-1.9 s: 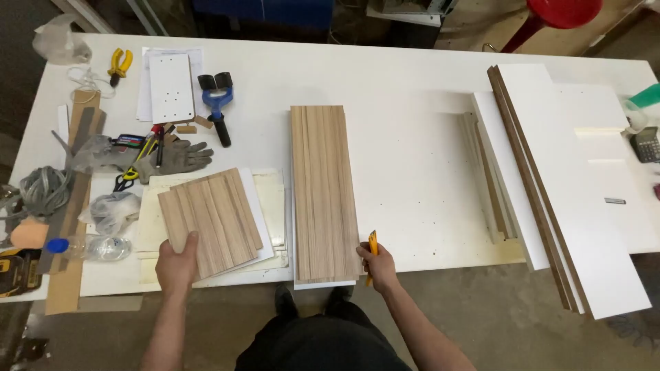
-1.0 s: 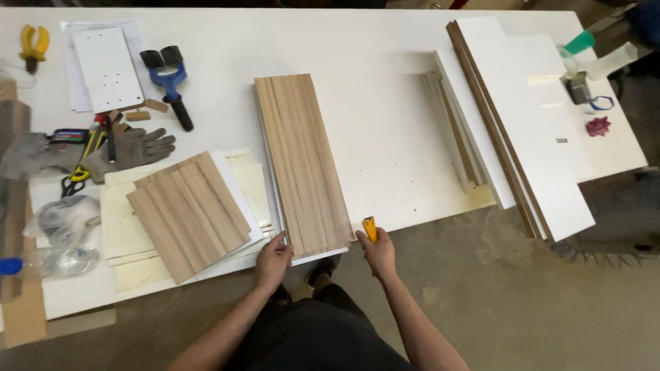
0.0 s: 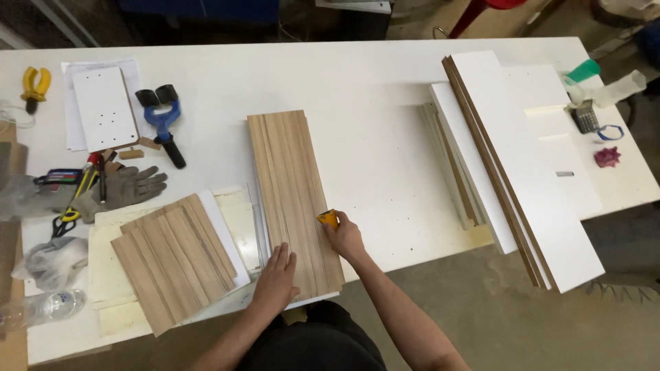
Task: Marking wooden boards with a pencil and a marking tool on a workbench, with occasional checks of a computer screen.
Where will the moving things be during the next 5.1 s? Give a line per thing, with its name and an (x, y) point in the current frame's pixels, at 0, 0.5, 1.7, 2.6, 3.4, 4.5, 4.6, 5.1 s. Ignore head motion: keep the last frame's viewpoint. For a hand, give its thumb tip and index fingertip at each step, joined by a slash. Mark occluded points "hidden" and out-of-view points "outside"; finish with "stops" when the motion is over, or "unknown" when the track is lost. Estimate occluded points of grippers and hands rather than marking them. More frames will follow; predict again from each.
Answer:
yellow scraper tool: (329, 220) (313, 148) (331, 241) (351, 246) (351, 233) (360, 184) (358, 192) (341, 201)
long wood-grain board with a knot: (294, 202) (294, 202) (294, 202) (301, 206) (281, 203) (321, 200) (317, 207) (306, 220)
left hand: (297, 291)/(294, 252) (296, 293)/(294, 255) (309, 239)/(313, 248) (291, 263)/(282, 263) (273, 243)/(271, 243) (305, 239)/(282, 235) (298, 244)/(280, 243) (291, 264)/(274, 249)
right hand: (326, 222)/(335, 214) (311, 150)/(319, 145) (325, 257)/(324, 236) (340, 250)/(351, 255) (346, 227)/(341, 225) (344, 186)/(350, 192) (344, 194)/(351, 200) (331, 209)/(339, 212)

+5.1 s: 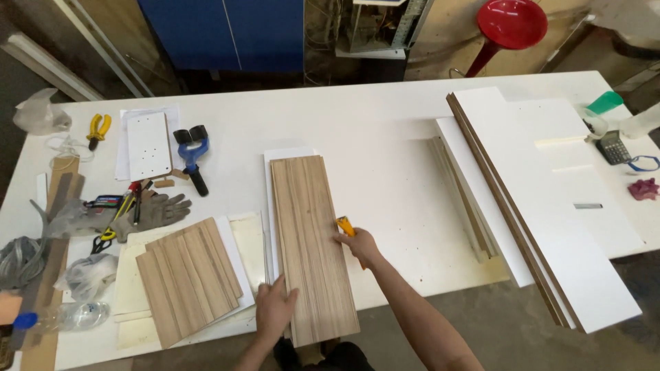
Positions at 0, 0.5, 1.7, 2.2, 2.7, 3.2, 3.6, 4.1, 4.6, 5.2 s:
yellow scraper tool: (346, 228) (365, 340) (343, 253) (332, 187) (327, 159) (334, 240) (352, 256) (354, 250) (271, 275) (359, 314)
long wood-grain board with a knot: (313, 245) (312, 240) (312, 240) (312, 240) (312, 240) (312, 240) (312, 240) (314, 244) (206, 265) (186, 277)
left hand: (297, 289)/(282, 273) (306, 301)/(300, 252) (303, 305)/(300, 260) (303, 305)/(300, 258) (303, 303)/(300, 258) (336, 225)/(331, 230) (292, 292)/(282, 297) (297, 274)/(291, 286) (184, 315)/(182, 344) (179, 329)/(133, 333)
right hand: (335, 234)/(344, 239) (360, 345)/(373, 329) (341, 258)/(351, 248) (329, 187)/(334, 184) (325, 160)/(330, 152) (334, 249)/(333, 225) (341, 257)/(351, 268) (343, 252)/(354, 260) (258, 289)/(257, 285) (356, 320)/(368, 304)

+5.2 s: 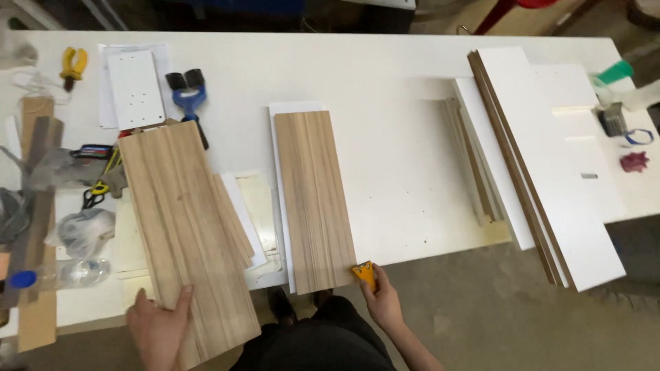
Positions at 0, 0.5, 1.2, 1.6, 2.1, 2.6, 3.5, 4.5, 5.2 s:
yellow scraper tool: (365, 274) (356, 289) (336, 176) (327, 124) (345, 160) (387, 307) (368, 302) (338, 157) (354, 182)
left hand: (188, 289)/(139, 292) (307, 248)/(303, 210) (297, 266)/(302, 219) (295, 260)/(302, 218) (305, 212)/(301, 227) (363, 241)/(358, 253) (330, 290)/(324, 291) (311, 290)/(310, 279) (301, 214)/(283, 218)
right hand: (364, 280)/(374, 265) (352, 293)/(363, 280) (332, 180)/(342, 174) (327, 127)/(331, 123) (344, 167)/(348, 148) (387, 316)/(390, 294) (366, 310)/(372, 292) (337, 159)/(343, 154) (341, 186)/(350, 188)

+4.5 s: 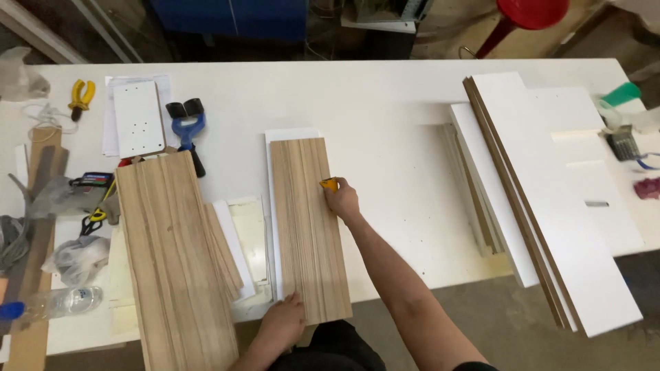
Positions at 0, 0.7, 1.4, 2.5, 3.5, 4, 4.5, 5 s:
yellow scraper tool: (330, 184) (347, 207) (418, 197) (370, 266) (374, 341) (370, 316) (348, 235) (329, 162)
long wood-grain board: (308, 228) (310, 226) (322, 165) (323, 246) (318, 242) stops
left hand: (301, 321)/(302, 308) (292, 242)/(275, 245) (334, 230)/(314, 192) (281, 235)/(304, 216) (316, 275)/(304, 225) stops
right hand: (328, 187)/(335, 181) (333, 213)/(342, 216) (389, 204)/(389, 191) (355, 272)/(349, 265) (371, 347)/(381, 332) (369, 320)/(377, 309) (345, 240)/(354, 232) (325, 164)/(333, 161)

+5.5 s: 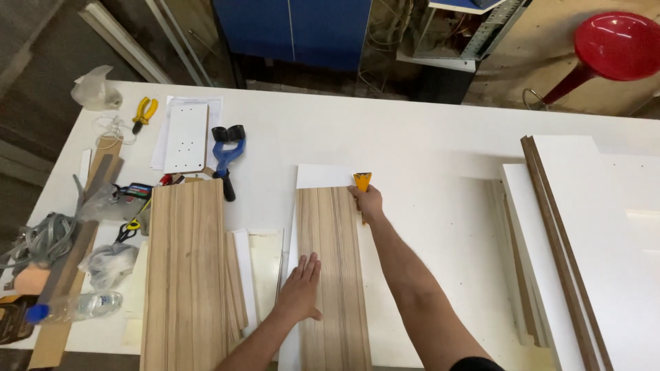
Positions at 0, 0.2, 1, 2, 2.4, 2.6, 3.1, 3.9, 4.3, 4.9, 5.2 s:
yellow scraper tool: (363, 185) (366, 210) outside (476, 334) (476, 334) (476, 334) (476, 334) (433, 352) (385, 364) stops
long wood-grain board: (332, 285) (332, 285) (332, 285) (335, 289) (374, 289) (407, 292) (421, 292) stops
left hand: (319, 319)/(318, 262) (320, 320)/(317, 262) outside outside outside outside (304, 368)/(306, 364) outside outside outside outside/(302, 370)
right hand: (351, 187)/(357, 194) (353, 212)/(359, 216) outside (384, 349)/(390, 337) (421, 342)/(413, 366) (451, 345)/(438, 367) (460, 351)/(458, 360) (434, 369)/(435, 341) outside/(376, 355) stops

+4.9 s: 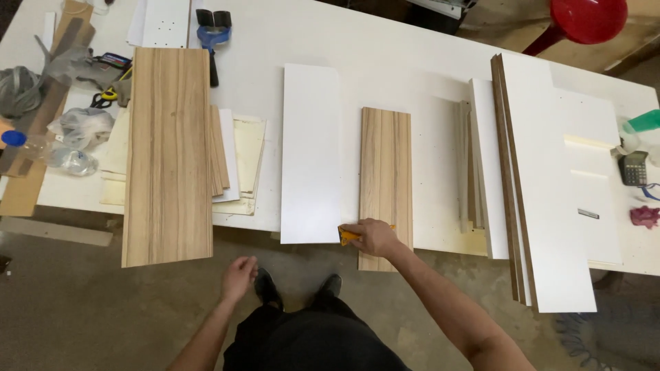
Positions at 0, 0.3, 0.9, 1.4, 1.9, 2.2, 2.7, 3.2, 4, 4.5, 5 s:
yellow scraper tool: (351, 236) (349, 237) (348, 239) (300, 241) (287, 254) (329, 258) (334, 244) (337, 180) (339, 74) (312, 62) (320, 62)
left hand: (254, 259)/(256, 264) (280, 238)/(280, 234) (277, 243)/(279, 234) (273, 246)/(276, 236) (280, 248)/(278, 253) (282, 254)/(280, 260) (292, 242)/(291, 219) (291, 246)/(291, 217) (296, 256)/(289, 236) (301, 250)/(294, 234) (303, 239)/(295, 218)
right hand: (350, 243)/(341, 227) (350, 244)/(340, 229) (349, 246)/(340, 232) (299, 249)/(291, 231) (283, 263)/(285, 242) (320, 263)/(335, 254) (328, 245)/(343, 243) (334, 181)/(344, 176) (342, 75)/(340, 71) (313, 61)/(306, 60) (311, 53)/(310, 56)

